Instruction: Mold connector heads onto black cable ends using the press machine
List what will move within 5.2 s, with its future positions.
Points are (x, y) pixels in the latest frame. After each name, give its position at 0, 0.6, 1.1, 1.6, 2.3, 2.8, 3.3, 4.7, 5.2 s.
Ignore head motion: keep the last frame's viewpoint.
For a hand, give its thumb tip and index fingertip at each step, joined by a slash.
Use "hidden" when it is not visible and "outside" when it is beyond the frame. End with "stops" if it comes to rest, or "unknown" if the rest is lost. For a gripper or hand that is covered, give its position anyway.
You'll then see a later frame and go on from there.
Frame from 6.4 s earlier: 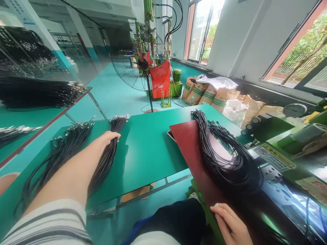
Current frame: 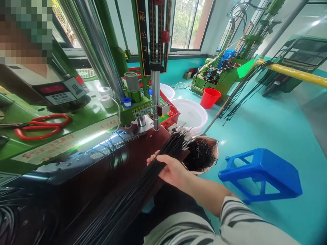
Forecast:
bundle of black cables with metal tips: (156, 169) (154, 162) (152, 158) (156, 152) (155, 151) (158, 150) (157, 147) (155, 147) (155, 148)
right hand: (158, 159)/(158, 155) (186, 152)/(183, 153) (183, 154)/(178, 156) (175, 161)/(173, 156) (172, 159)/(166, 156) (170, 163)/(164, 161) (169, 167)/(167, 167) (176, 141)/(174, 139) (171, 147)/(168, 146)

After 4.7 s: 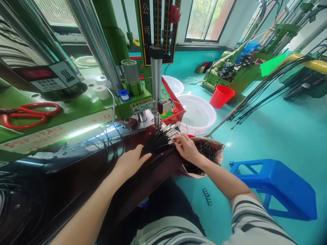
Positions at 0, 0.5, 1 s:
right hand: (177, 142)/(174, 140) (170, 148)/(167, 146) (173, 149)/(170, 148)

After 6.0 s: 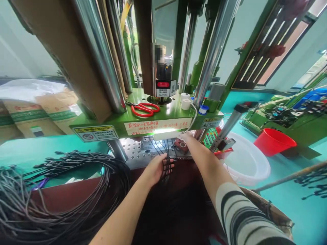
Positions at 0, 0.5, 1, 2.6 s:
small bunch of black cables: (166, 160) (163, 155) (165, 171) (4, 194)
left hand: (168, 153)/(168, 157) (164, 148)/(169, 148) (170, 159)/(172, 167) (13, 168)/outside

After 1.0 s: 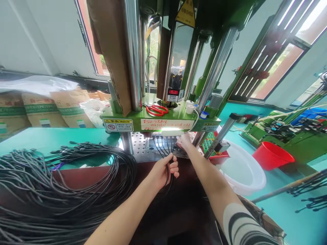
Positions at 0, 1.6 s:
small bunch of black cables: (168, 163) (31, 170)
left hand: (173, 154)/(175, 160) (43, 149)/(9, 153)
right hand: (179, 128)/(177, 131) (165, 162)/(163, 159)

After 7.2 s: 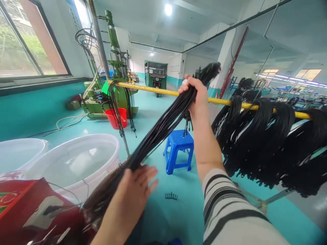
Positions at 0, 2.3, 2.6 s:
right hand: (188, 76)/(186, 80) outside outside

